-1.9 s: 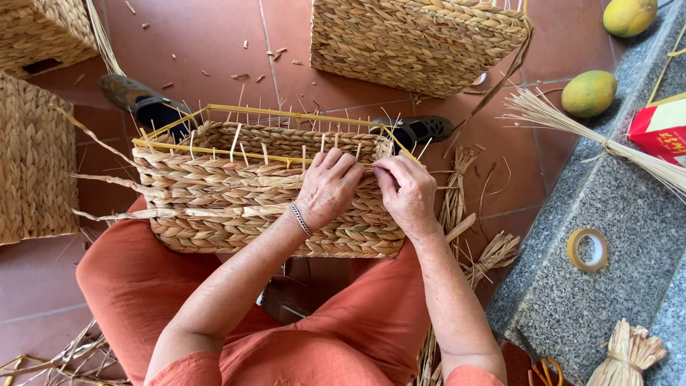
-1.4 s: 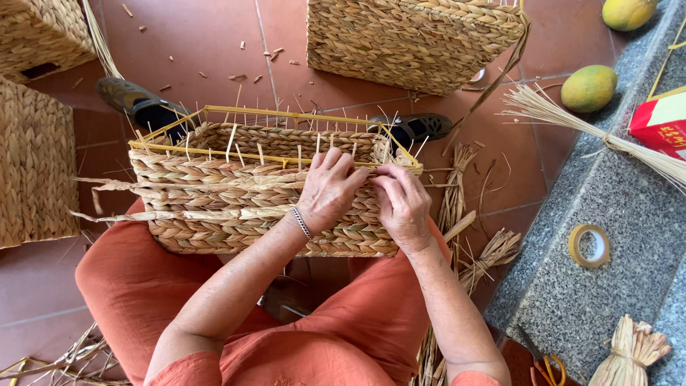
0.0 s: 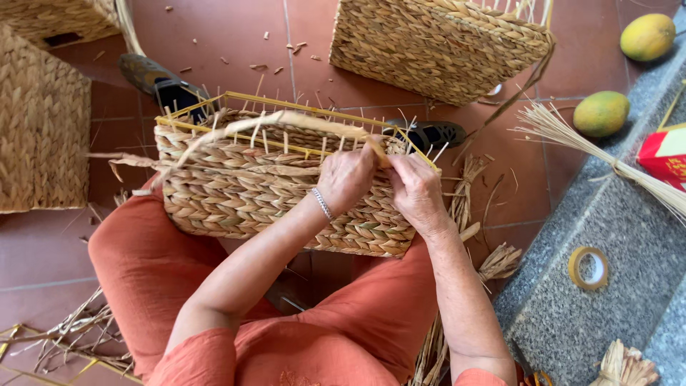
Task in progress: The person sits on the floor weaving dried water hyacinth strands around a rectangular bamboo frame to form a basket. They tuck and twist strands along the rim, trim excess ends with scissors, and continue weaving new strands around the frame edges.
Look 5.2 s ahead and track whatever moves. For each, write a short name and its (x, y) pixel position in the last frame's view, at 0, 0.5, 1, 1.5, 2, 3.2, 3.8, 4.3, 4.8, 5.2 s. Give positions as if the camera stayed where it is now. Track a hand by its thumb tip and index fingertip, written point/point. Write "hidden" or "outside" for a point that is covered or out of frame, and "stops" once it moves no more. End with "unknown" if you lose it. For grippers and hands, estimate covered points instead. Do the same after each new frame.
rectangular woven basket with yellow frame: (292, 180) (285, 180) (285, 177) (282, 176) (278, 177) (278, 177) (308, 170) (308, 148) (302, 140) (285, 145)
dried water hyacinth strand: hidden hidden hidden hidden hidden hidden hidden hidden (63, 189) (20, 186)
pale wide water hyacinth strand: (257, 120) (247, 178) (213, 180) (205, 161) (188, 167) (192, 158) hidden hidden hidden hidden
left hand: (371, 163)/(371, 151) (366, 203)/(367, 194) (289, 182)/(293, 172) (297, 195)/(295, 176) (299, 166)/(302, 154) (282, 164)/(288, 150) (216, 177)/(212, 175) (69, 198)/(74, 198) (69, 183)/(69, 175) (63, 140)/(59, 123)
right hand: (389, 166)/(384, 160) (371, 163)/(370, 156) (367, 159)/(372, 160) (357, 152)/(351, 152) (346, 170)/(344, 159) (341, 162)/(346, 162) (363, 148)/(365, 150) (365, 111)/(373, 109) (355, 101)/(368, 98) (347, 114)/(348, 106)

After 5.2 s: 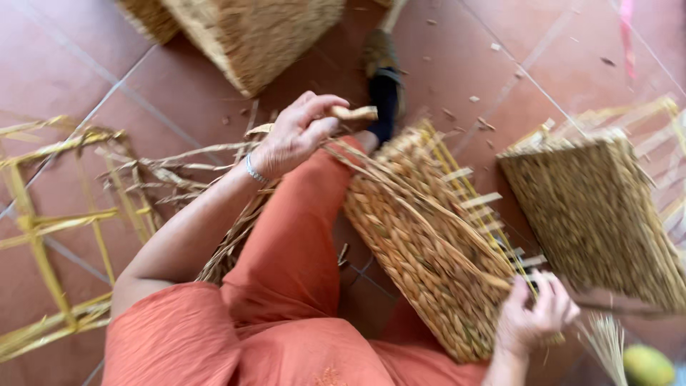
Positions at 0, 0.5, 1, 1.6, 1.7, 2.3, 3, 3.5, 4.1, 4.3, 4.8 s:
rectangular woven basket with yellow frame: (439, 241) (448, 273) (438, 267) (438, 265) (438, 266) (432, 264) (435, 266) (438, 268) (434, 265) (437, 268) (442, 274)
dried water hyacinth strand: (268, 129) (414, 235) (404, 229) (404, 226) (404, 226) (401, 220) (399, 229) (384, 241) (385, 228) hidden hidden
left hand: (330, 124)/(341, 111) (486, 308)/(496, 301) (480, 301)/(482, 296) (484, 303)/(489, 301) (479, 306)/(487, 305) (421, 275)/(431, 272) (485, 279)/(500, 270) (465, 306)/(485, 299) (428, 241)/(431, 237) (436, 278)/(450, 264) (444, 261)/(452, 259)
right hand: (522, 278)/(533, 277) (499, 320)/(506, 325) (488, 319)/(496, 324) (488, 318)/(497, 323) (493, 313)/(502, 318) (491, 291)/(489, 284) (493, 300)/(498, 297) (480, 281)/(485, 283) (483, 278)/(494, 285) (481, 270)/(489, 274) (471, 294)/(481, 283)

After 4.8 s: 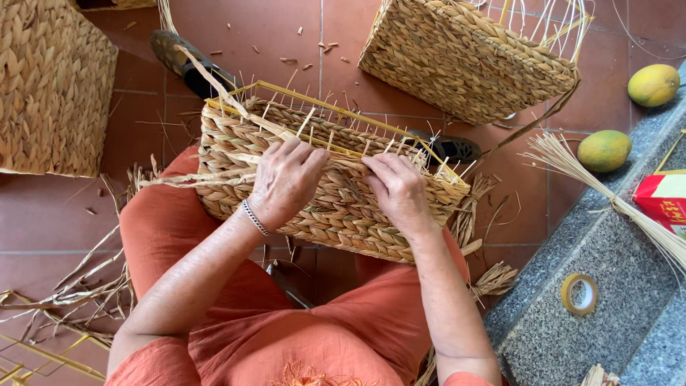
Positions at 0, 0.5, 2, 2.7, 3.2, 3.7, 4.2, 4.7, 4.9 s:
rectangular woven basket with yellow frame: (327, 178) (325, 176) (327, 174) (326, 171) (321, 158) (322, 156) (328, 160) (329, 158) (332, 150)
left hand: (318, 165)/(321, 158) (353, 157)/(359, 147) (236, 154)/(230, 148) (202, 167)/(210, 159) (320, 175)/(337, 150) (334, 194)/(344, 167) (341, 147)/(352, 148) (347, 156)/(353, 159) (325, 107)/(324, 103)
right hand: (368, 176)/(365, 160) (376, 163)/(377, 156) (359, 148)/(360, 152) (344, 177)/(345, 163) (350, 177)/(346, 170) (353, 177)/(350, 167) (337, 180)/(348, 171) (349, 176)/(359, 177) (356, 178)/(368, 170)

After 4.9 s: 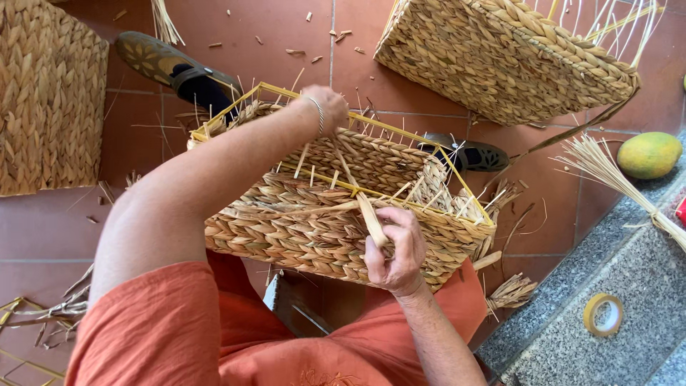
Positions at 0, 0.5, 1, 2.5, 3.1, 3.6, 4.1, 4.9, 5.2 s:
rectangular woven basket with yellow frame: (341, 195) (344, 196) (344, 199) (326, 216) (328, 212) (331, 211) (330, 209) (337, 215) (338, 227)
left hand: (335, 127)/(334, 121) (268, 76)/(259, 65) (230, 57)/(216, 35) (284, 176)/(279, 157) (285, 164)/(284, 154) (344, 148)/(343, 141) (239, 226)/(241, 226) (174, 214)/(188, 193) (147, 224)/(140, 214)
right hand: (369, 231)/(382, 227) (362, 205)/(377, 192) (382, 218)/(392, 206) (452, 216)/(474, 206) (453, 215)/(476, 203) (456, 212)/(478, 202) (461, 215)/(481, 202) (481, 191)/(478, 187) (477, 208)/(501, 199)

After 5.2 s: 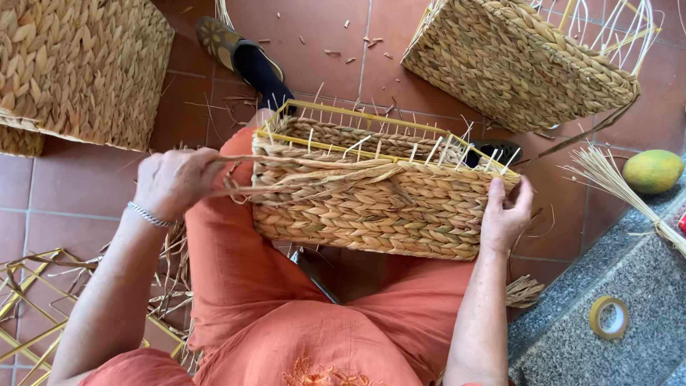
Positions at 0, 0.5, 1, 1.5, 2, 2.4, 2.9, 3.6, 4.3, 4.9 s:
left hand: (221, 170)/(214, 163) (337, 190)/(338, 177) (321, 192)/(331, 177) (363, 169)/(371, 147) (376, 192)/(385, 182) (335, 166)/(341, 147) (290, 171)/(278, 167) (319, 174)/(331, 156) (362, 152)/(359, 149) (372, 149)/(374, 141)
right hand: (496, 178)/(517, 172) (396, 178)/(393, 156) (388, 181)/(385, 157) (398, 163)/(399, 151) (386, 162)/(386, 149) (380, 164)/(384, 161) (385, 150)/(393, 146) (377, 173)/(373, 156) (387, 152)/(382, 145) (388, 150)/(386, 146)

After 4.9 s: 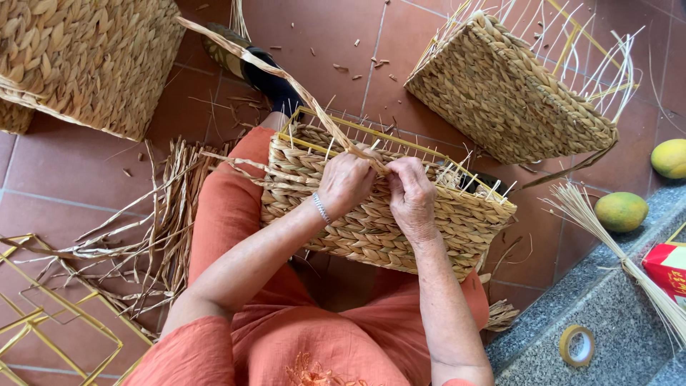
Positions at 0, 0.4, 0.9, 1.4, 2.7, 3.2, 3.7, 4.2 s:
rectangular woven basket with yellow frame: (382, 197) (384, 197) (374, 184) (376, 176) (362, 157) (371, 164) (382, 188) (383, 190)
dried water hyacinth strand: hidden hidden hidden hidden (146, 141) (142, 165) (259, 163) (265, 163)
left hand: (372, 168)/(375, 160) (332, 176)/(351, 150) (314, 174)/(306, 173) (156, 136)/(161, 137) (166, 119)/(157, 123) (196, 108)/(200, 85) (356, 170)/(359, 160) (364, 177)/(367, 171)
right hand: (389, 171)/(388, 167) (379, 176)/(377, 171) (391, 157)/(392, 156) (398, 146)/(399, 146) (403, 137)/(410, 138) (383, 138)/(385, 129) (376, 177)/(380, 176) (379, 165)/(381, 163)

